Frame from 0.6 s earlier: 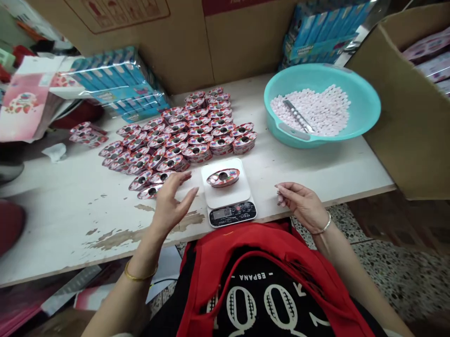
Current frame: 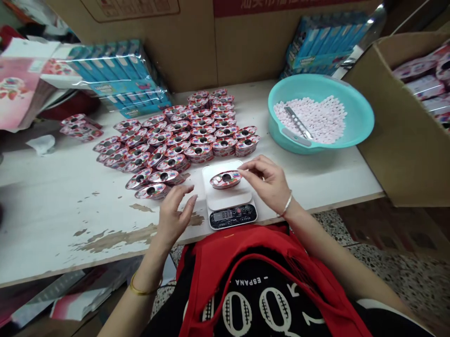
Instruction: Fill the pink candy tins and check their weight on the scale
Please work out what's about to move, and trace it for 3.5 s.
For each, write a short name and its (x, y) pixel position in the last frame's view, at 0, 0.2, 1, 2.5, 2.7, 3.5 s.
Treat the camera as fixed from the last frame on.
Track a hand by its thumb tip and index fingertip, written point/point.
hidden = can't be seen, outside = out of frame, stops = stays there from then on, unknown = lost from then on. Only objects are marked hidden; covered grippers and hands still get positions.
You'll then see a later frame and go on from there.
left hand: (195, 196)/(196, 187) (214, 200)/(212, 179) (203, 185)/(202, 176) (191, 200)/(192, 194) (192, 200)/(193, 194) (194, 198)/(195, 193)
right hand: (241, 170)/(238, 172) (234, 166)/(228, 166) (286, 131)/(290, 134) (236, 164)/(240, 167) (235, 166)/(239, 171) (246, 158)/(240, 153)

